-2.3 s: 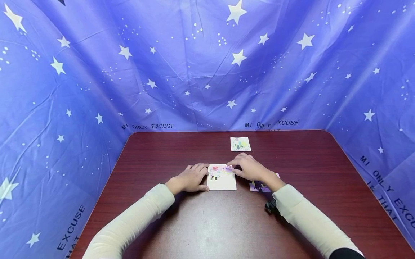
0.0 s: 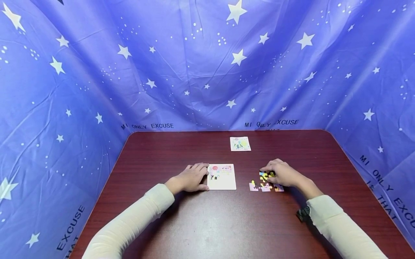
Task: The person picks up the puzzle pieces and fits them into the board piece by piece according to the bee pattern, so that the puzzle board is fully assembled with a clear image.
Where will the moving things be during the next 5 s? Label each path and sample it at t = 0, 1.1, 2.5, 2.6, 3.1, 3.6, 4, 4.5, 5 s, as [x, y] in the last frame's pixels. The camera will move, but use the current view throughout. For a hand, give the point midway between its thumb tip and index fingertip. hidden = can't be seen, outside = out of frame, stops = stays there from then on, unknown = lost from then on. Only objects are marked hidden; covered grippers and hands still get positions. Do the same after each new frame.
blue, yellow and black puzzle piece: [263, 176] [257, 173] [229, 176] [227, 176] [223, 176] stops
right hand: [268, 176] [260, 172] [232, 176] [231, 176] [225, 176] [224, 176] [225, 176] [225, 179] [229, 174]

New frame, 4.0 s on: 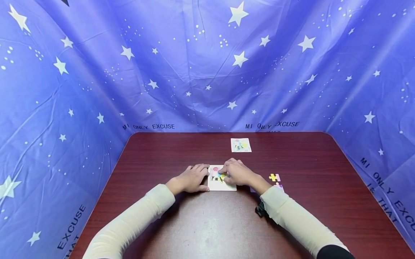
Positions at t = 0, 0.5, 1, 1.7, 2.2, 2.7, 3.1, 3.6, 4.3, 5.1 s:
right hand: [225, 177] [226, 179] [229, 175] [244, 170] [254, 169] [263, 170] [272, 171] [280, 177] [278, 178] [277, 177]

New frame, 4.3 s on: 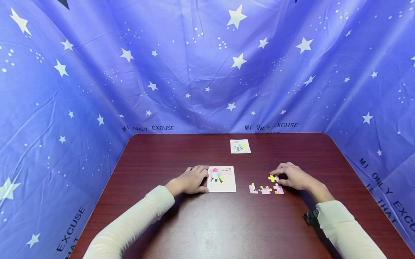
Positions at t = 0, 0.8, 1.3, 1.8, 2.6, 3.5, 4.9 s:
yellow and pink puzzle piece: [274, 178] [272, 177] [263, 175] [250, 174] [236, 174] [227, 178] [228, 178]
right hand: [277, 179] [276, 178] [268, 175] [255, 174] [240, 174] [231, 179] [231, 179]

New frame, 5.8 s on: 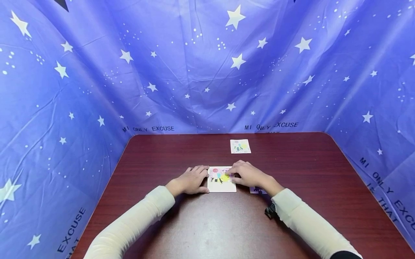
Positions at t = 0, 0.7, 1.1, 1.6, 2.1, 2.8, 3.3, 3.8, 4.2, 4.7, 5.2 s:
pink corner puzzle piece: [254, 190] [254, 190] [254, 190] [254, 190] [254, 190] [252, 188] [244, 185] [235, 185] [226, 185] [218, 185] [214, 186]
right hand: [231, 178] [244, 177] [251, 181] [255, 185] [256, 189] [255, 190] [247, 187] [237, 186] [228, 185] [220, 186] [216, 187]

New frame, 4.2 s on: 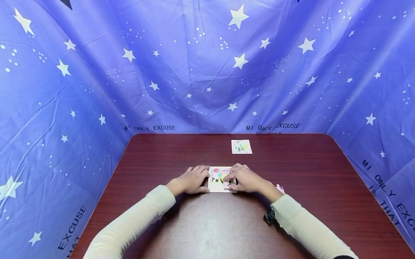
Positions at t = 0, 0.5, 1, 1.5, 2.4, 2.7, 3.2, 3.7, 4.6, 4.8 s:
pink corner puzzle piece: [227, 185] [219, 185] [215, 186] stops
right hand: [229, 186] [221, 186] [217, 187] [216, 188] [215, 187] [216, 188] [221, 181] [236, 175] [256, 178] [260, 180]

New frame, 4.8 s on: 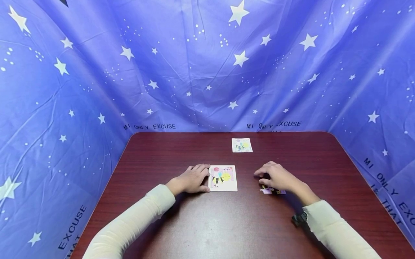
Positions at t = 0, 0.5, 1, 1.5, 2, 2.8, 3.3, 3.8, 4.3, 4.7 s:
pink edge puzzle piece: [267, 191] [267, 191] [267, 191] [267, 190] [264, 188] [255, 184] [244, 182] [233, 184] [226, 185] [222, 186]
right hand: [261, 179] [268, 186] [270, 189] [270, 190] [268, 189] [259, 184] [247, 182] [236, 185] [228, 186] [225, 185]

